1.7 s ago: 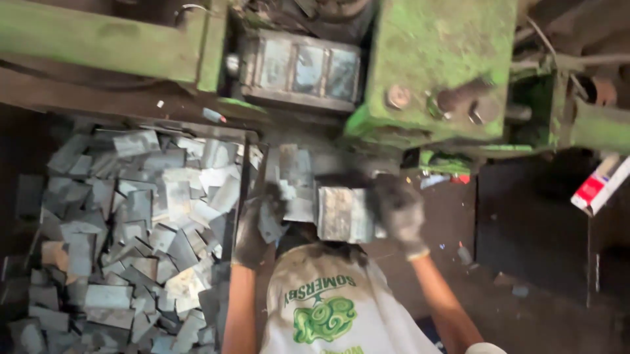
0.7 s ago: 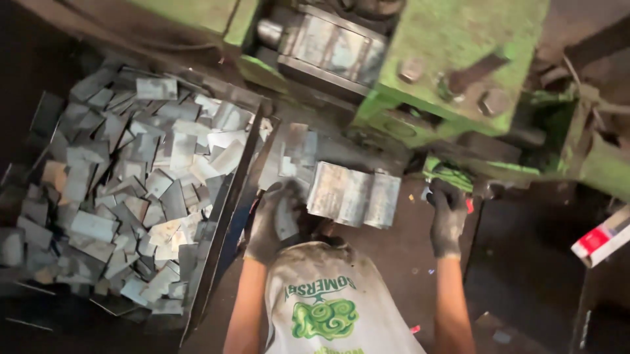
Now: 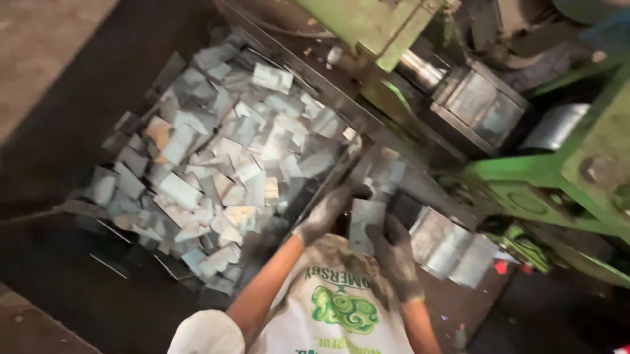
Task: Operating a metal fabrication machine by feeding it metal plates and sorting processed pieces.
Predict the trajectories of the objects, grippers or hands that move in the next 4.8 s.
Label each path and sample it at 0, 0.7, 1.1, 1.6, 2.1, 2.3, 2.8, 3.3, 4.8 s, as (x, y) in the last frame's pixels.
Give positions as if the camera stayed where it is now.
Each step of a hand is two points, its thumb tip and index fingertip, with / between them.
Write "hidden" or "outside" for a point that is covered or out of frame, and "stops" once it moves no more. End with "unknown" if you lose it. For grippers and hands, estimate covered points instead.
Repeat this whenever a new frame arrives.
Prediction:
small bunch of flat metal plates: (366, 225) (351, 218) (339, 187) (368, 220) (423, 203) (412, 221) (469, 273) (485, 276) (513, 265)
left hand: (343, 196)/(351, 187) (289, 101)/(282, 84) (319, 164)/(334, 156) (296, 106)/(291, 95) (347, 164)/(356, 164) (392, 185)/(432, 192) (479, 255)/(472, 223) (473, 239)/(506, 250) (523, 251)/(521, 241)
right hand: (369, 230)/(368, 216) (356, 220)/(362, 207) (346, 188)/(342, 181) (370, 222)/(369, 208) (438, 214)/(448, 194) (463, 237)/(478, 219) (477, 297)/(479, 270) (551, 270)/(555, 254) (544, 284)/(545, 276)

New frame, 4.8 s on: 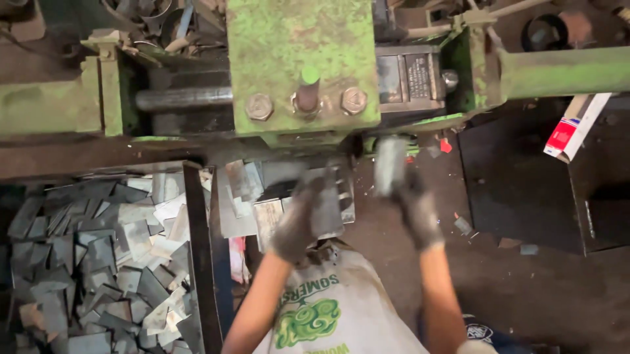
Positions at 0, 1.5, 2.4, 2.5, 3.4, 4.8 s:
small bunch of flat metal plates: (325, 205) (303, 220) (236, 270) (238, 268) hidden hidden
left hand: (315, 192)/(324, 176) (298, 204)/(302, 191) (220, 242)/(222, 228) (232, 237)/(230, 223) (279, 225)/(276, 208) (242, 215)/(240, 204)
right hand: (396, 182)/(402, 170) (337, 225)/(338, 206) (369, 93)/(378, 75) (375, 94)/(376, 80) (327, 222)/(324, 206) (346, 165)/(350, 154)

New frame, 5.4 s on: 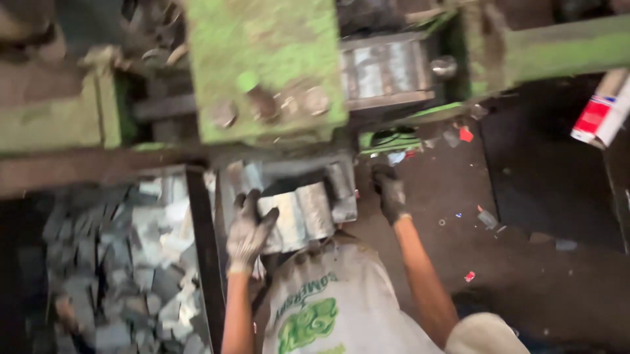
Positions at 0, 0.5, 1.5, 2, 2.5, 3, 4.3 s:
handful of flat metal plates: hidden hidden hidden hidden (126, 225) (136, 210) (199, 232)
blue-grey steel plate: hidden hidden hidden hidden hidden (197, 202) (250, 161)
left hand: (275, 213)/(252, 191) (264, 223)/(268, 210) (202, 204)/(196, 190) (222, 214)/(222, 210) (111, 216)/(121, 208) (119, 203)/(140, 183) (185, 209)/(188, 220)
right hand: (376, 176)/(374, 169) (324, 196)/(325, 186) (282, 218)/(292, 204) (285, 220)/(291, 205) (244, 214)/(245, 203) (189, 198)/(200, 182) (255, 164)/(252, 142)

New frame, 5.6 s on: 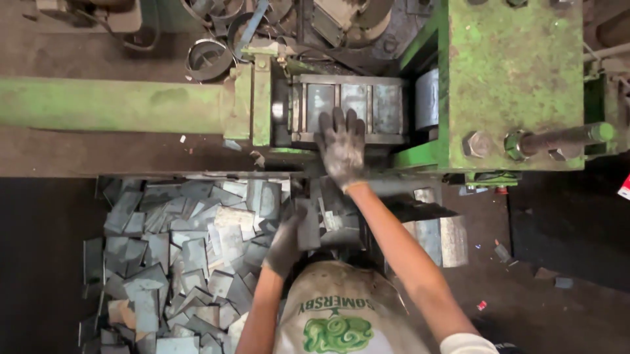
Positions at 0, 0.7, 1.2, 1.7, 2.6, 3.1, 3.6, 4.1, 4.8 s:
handful of flat metal plates: (307, 224) (317, 211) (347, 120) (312, 235) (367, 151) (339, 158) (294, 251) (292, 245) (297, 247)
blue-grey steel plate: (353, 102) (441, 233) hidden hidden hidden hidden hidden hidden hidden
rectangular steel plate: (388, 109) (388, 109) (388, 109) (382, 107) (453, 235) (455, 241) (455, 241) (455, 241) hidden
left hand: (304, 209)/(309, 201) (307, 196)/(318, 192) (349, 103)/(342, 84) (303, 218)/(310, 208) (358, 136)/(359, 122) (341, 144)/(342, 139) (290, 242)/(297, 229) (285, 248)/(288, 227) (292, 255)/(295, 234)
right hand: (319, 130)/(324, 108) (448, 241)/(446, 217) (418, 222)/(436, 203) (380, 109)/(386, 89) (458, 235)/(472, 215) (371, 169)/(376, 152) (336, 117)/(348, 98) (347, 113)/(368, 87) (360, 134)/(359, 112)

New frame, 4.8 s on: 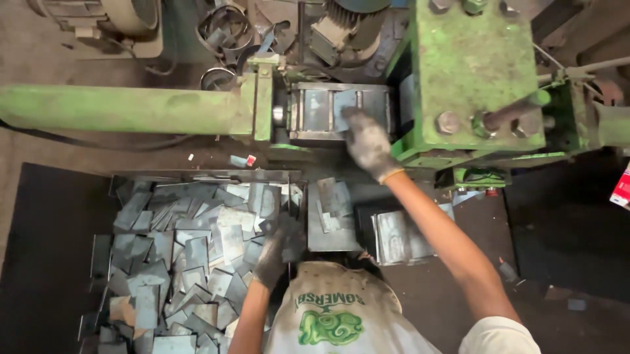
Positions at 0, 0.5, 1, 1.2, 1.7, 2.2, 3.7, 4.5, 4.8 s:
handful of flat metal plates: (292, 241) (326, 261) (330, 275) (333, 278) (336, 280) (347, 262) (305, 213) (343, 230) (326, 249)
left hand: (287, 249)/(291, 228) (323, 248)/(322, 233) (316, 264)/(325, 254) (317, 265)/(328, 258) (322, 265)/(331, 259) (332, 257)/(342, 244) (220, 212)/(194, 206) (318, 230)/(321, 198) (307, 237)/(320, 221)
right hand: (350, 129)/(349, 109) (325, 132)/(340, 112) (385, 218)/(374, 191) (469, 205)/(459, 197) (480, 192)/(483, 188) (498, 233)/(492, 231) (304, 224)/(299, 204) (357, 226)/(351, 204) (476, 178)/(473, 172)

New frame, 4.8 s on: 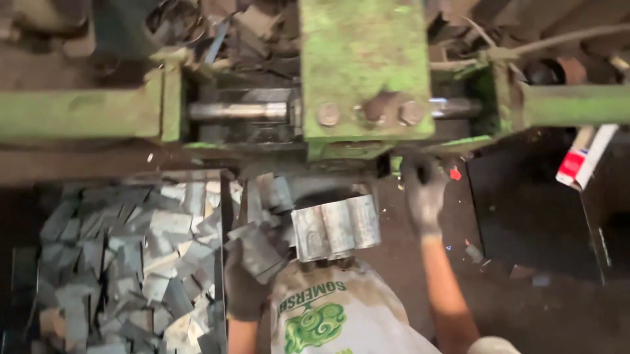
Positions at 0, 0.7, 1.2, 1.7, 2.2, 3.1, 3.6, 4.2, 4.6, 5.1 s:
handful of flat metal plates: (258, 251) (238, 264) (322, 224) (328, 218) (260, 257) (347, 222) (275, 248) (261, 244) (277, 246) hidden
curved stamped steel plate: hidden (428, 108) (368, 213) (373, 215) stops
dark grey steel plate: hidden hidden hidden (445, 115) (461, 92) stops
pale grey steel plate: hidden hidden hidden hidden hidden hidden hidden hidden (341, 222) (400, 198)
left hand: (235, 241)/(253, 223) (206, 255)/(223, 240) (304, 204)/(321, 195) (317, 200)/(322, 186) (237, 238)/(245, 227) (336, 212)/(337, 201) (264, 224)/(267, 211) (243, 229)/(249, 215) (259, 228)/(271, 222) (311, 206)/(303, 190)
right hand: (404, 164)/(402, 158) (433, 117)/(430, 106) (378, 212)/(383, 196) (448, 124)/(450, 115) (399, 116)/(402, 98) (376, 223)/(378, 205) (419, 112)/(432, 103) (422, 111)/(423, 106) (355, 220)/(356, 206) (405, 210)/(412, 191)

